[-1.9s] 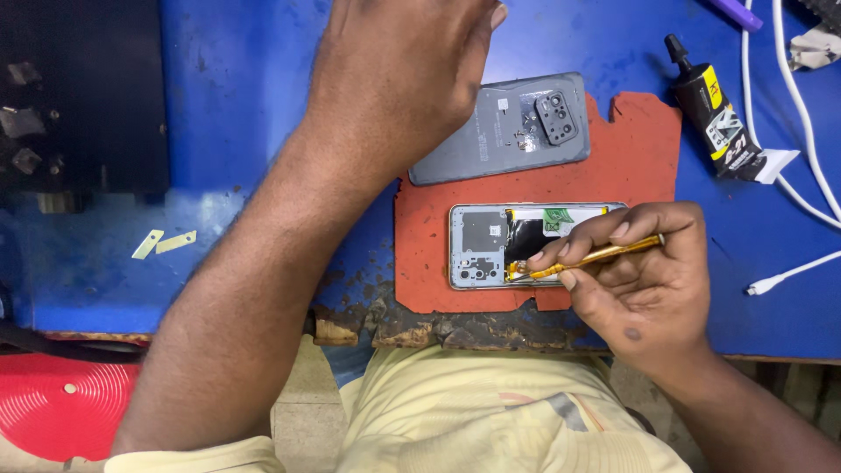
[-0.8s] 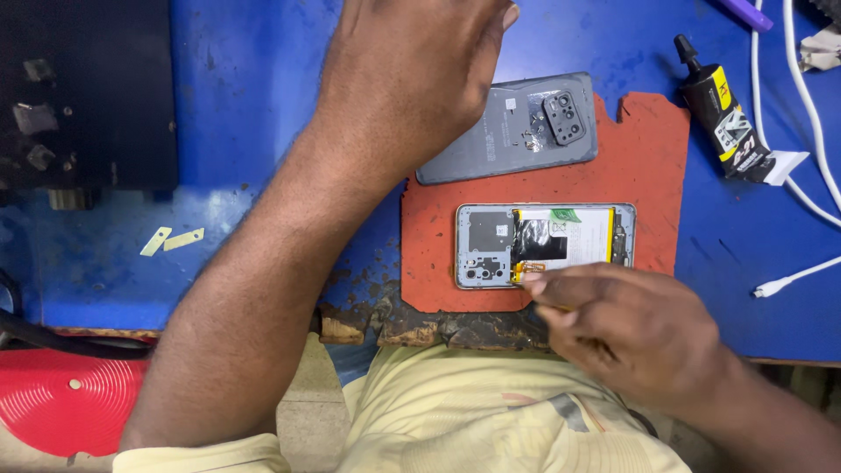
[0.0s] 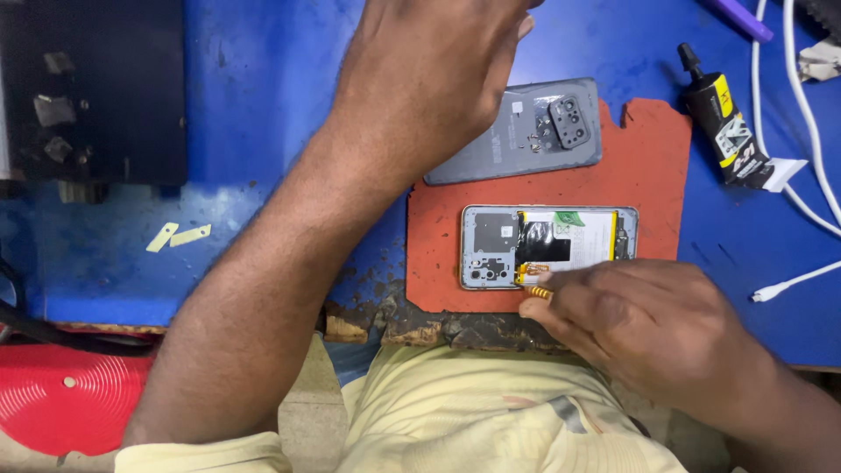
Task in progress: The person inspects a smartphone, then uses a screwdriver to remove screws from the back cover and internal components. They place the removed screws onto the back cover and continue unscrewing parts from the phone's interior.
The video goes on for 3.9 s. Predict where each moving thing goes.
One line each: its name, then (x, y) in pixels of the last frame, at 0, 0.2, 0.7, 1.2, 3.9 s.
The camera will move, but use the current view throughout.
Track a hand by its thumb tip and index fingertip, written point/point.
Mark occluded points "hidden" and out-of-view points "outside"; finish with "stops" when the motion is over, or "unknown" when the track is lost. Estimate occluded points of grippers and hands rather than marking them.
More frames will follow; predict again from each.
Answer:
gold precision screwdriver: (541, 293) (536, 301) (534, 298) hidden (523, 214)
right hand: (542, 333)/(555, 310) (544, 341)/(553, 318) (545, 340)/(555, 309) (550, 337)/(529, 306) (507, 242)/(503, 211)

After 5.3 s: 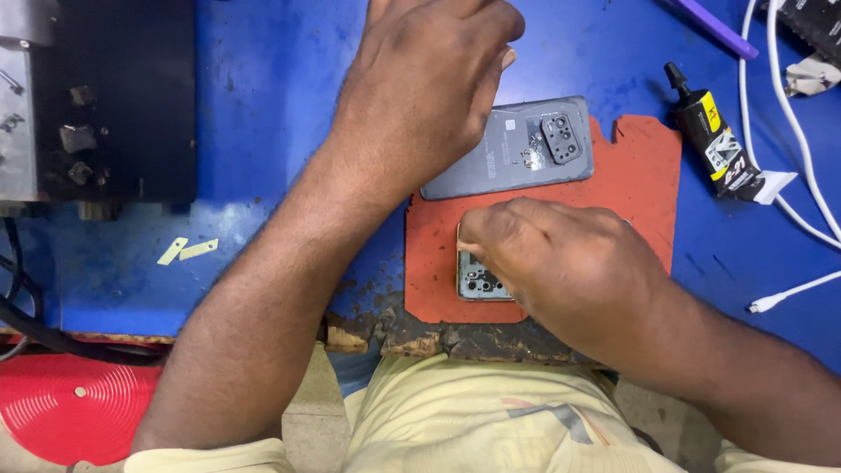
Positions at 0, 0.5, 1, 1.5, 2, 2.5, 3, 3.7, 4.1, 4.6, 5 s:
gold precision screwdriver: hidden (639, 96) (610, 114) (694, 75) (724, 82) (712, 101) (682, 123) (673, 111) (695, 94) (568, 235) (549, 240)
left hand: (498, 56)/(510, 33) (498, 43)/(504, 28) (497, 44)/(502, 31) (563, 150)/(565, 107) (564, 135)/(555, 113) (560, 139)/(551, 119) (551, 140)/(547, 121) (549, 139)/(544, 119) (541, 150)/(560, 106) (480, 65)/(495, 69) (483, 66)/(501, 65)
right hand: (475, 255)/(475, 231) (612, 118)/(674, 66) (586, 140)/(634, 78) (665, 81)/(759, 39) (682, 100)/(787, 57) (661, 121)/(766, 84) (629, 120)/(749, 81) (633, 121)/(734, 86) (660, 112)/(752, 76) (561, 254)/(588, 242) (540, 259)/(571, 234)

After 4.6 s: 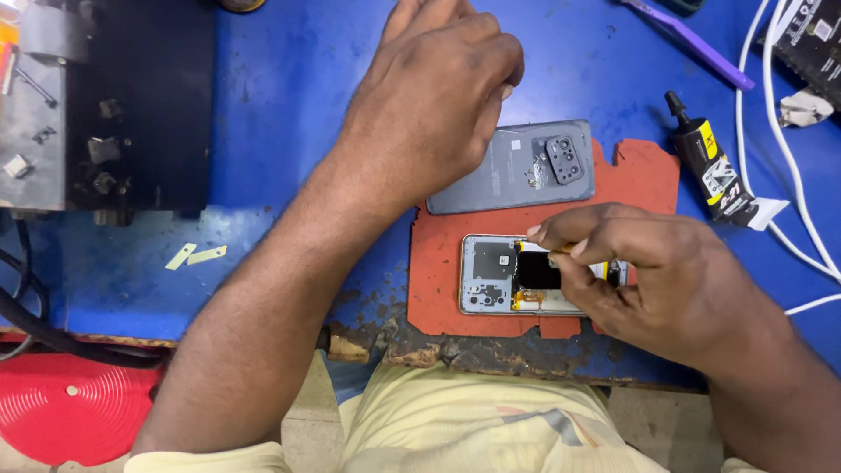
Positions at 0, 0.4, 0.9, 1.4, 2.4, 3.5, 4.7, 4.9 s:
gold precision screwdriver: (565, 248) (546, 253) (544, 251) (538, 247) (525, 237) (641, 147) (676, 127) (677, 127)
left hand: (482, 83)/(497, 87) (485, 84)/(502, 83) (486, 84)/(503, 84) (489, 86)/(498, 92) (489, 94)/(501, 98) (492, 95)/(500, 98) (544, 180)/(553, 146) (557, 171)/(555, 145)
right hand: (557, 267)/(584, 256) (537, 271)/(567, 248) (541, 276)/(561, 261) (536, 266)/(548, 248) (532, 270)/(536, 247) (587, 169)/(642, 125) (642, 134)/(738, 104) (647, 128)/(742, 106)

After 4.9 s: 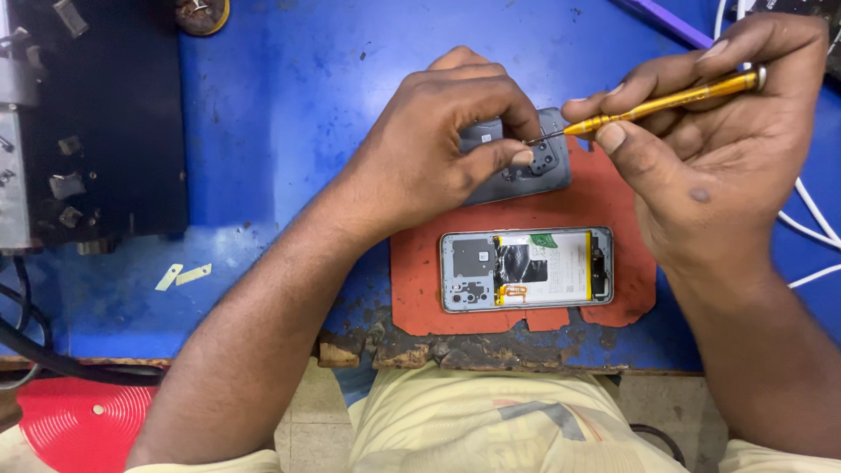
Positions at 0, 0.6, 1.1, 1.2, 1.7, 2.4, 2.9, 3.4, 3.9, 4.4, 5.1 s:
gold precision screwdriver: (648, 108) (643, 132) (631, 140) (606, 179) (476, 298) (474, 297) (473, 296) hidden hidden hidden hidden
black camera lens cover: (540, 154) (540, 154) (540, 154) (540, 154) (540, 154) (540, 154) (540, 154) (540, 154) (540, 154) (546, 159) (554, 166)
left hand: (529, 162)/(523, 136) (523, 157)/(513, 137) (534, 184)/(526, 128) (525, 140)/(516, 100) (501, 58)/(480, 71) (501, 63)/(492, 71) (497, 64)/(491, 69) (497, 91)/(498, 73) (523, 163)/(561, 142) (552, 147)/(579, 127) (539, 166)/(582, 136)
right hand: (616, 111)/(715, 79) (610, 145)/(686, 123) (590, 156)/(677, 117) (568, 197)/(628, 159) (478, 300)/(492, 289) (474, 301)/(488, 289) (473, 301)/(487, 288) (475, 324)/(458, 305) (472, 320)/(453, 295) stops

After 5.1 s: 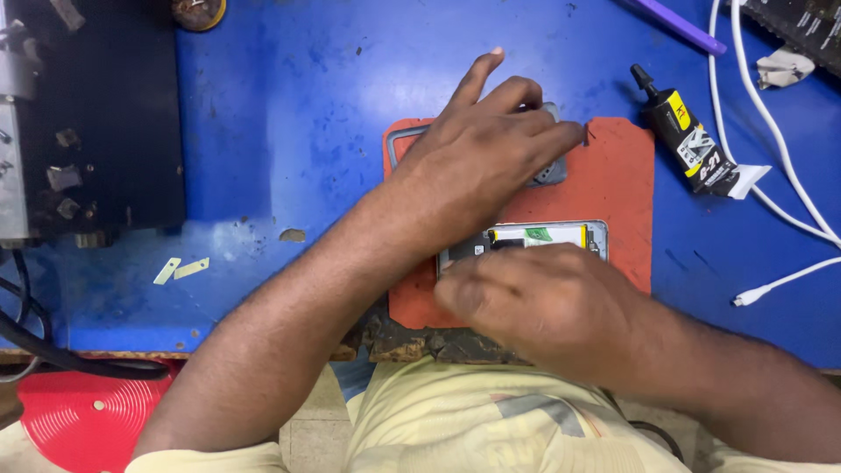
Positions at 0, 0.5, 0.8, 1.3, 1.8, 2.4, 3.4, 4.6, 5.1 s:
gold precision screwdriver: hidden hidden hidden hidden (597, 107) (594, 112) (630, 109) (635, 118) (540, 230)
black camera lens cover: (547, 163) (525, 70) (485, 29) (485, 38) (463, 86) (467, 144) hidden (460, 139) (460, 139)
left hand: (532, 163)/(574, 133) (518, 95)/(523, 30) (458, 17)/(482, 20) (453, 22)/(487, 26) (452, 71)/(482, 64) (460, 103)/(473, 97) (514, 152)/(508, 135) (525, 141)/(512, 130) (495, 62)/(497, 52)
right hand: (466, 312)/(444, 288) (457, 306)/(455, 285) (460, 307)/(450, 284) (463, 308)/(447, 288) (580, 125)/(625, 76) (572, 131)/(622, 83) (604, 125)/(682, 88) (592, 127)/(693, 98) (540, 245)/(561, 226)

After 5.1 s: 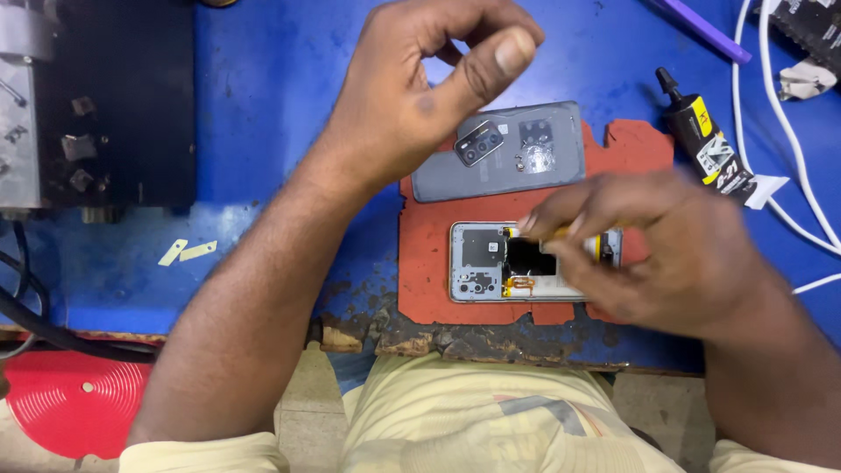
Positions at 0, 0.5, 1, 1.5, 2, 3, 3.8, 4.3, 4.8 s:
gold precision screwdriver: (559, 234) hidden hidden hidden hidden (612, 115) (656, 107) (656, 110) (547, 255)
left hand: (527, 60)/(526, 50) (529, 44)/(513, 51) (526, 46)/(511, 55) (520, 49)/(512, 51) (530, 53)/(516, 54) (528, 54)/(519, 53) (539, 159)/(534, 132) (537, 158)/(530, 135) (522, 122)/(504, 109)
right hand: (558, 249)/(582, 231) (524, 289)/(535, 260) (519, 295)/(514, 270) (516, 290)/(523, 271) (522, 299)/(521, 273) (591, 134)/(633, 85) (626, 125)/(709, 88) (629, 127)/(720, 87) (531, 271)/(568, 248)

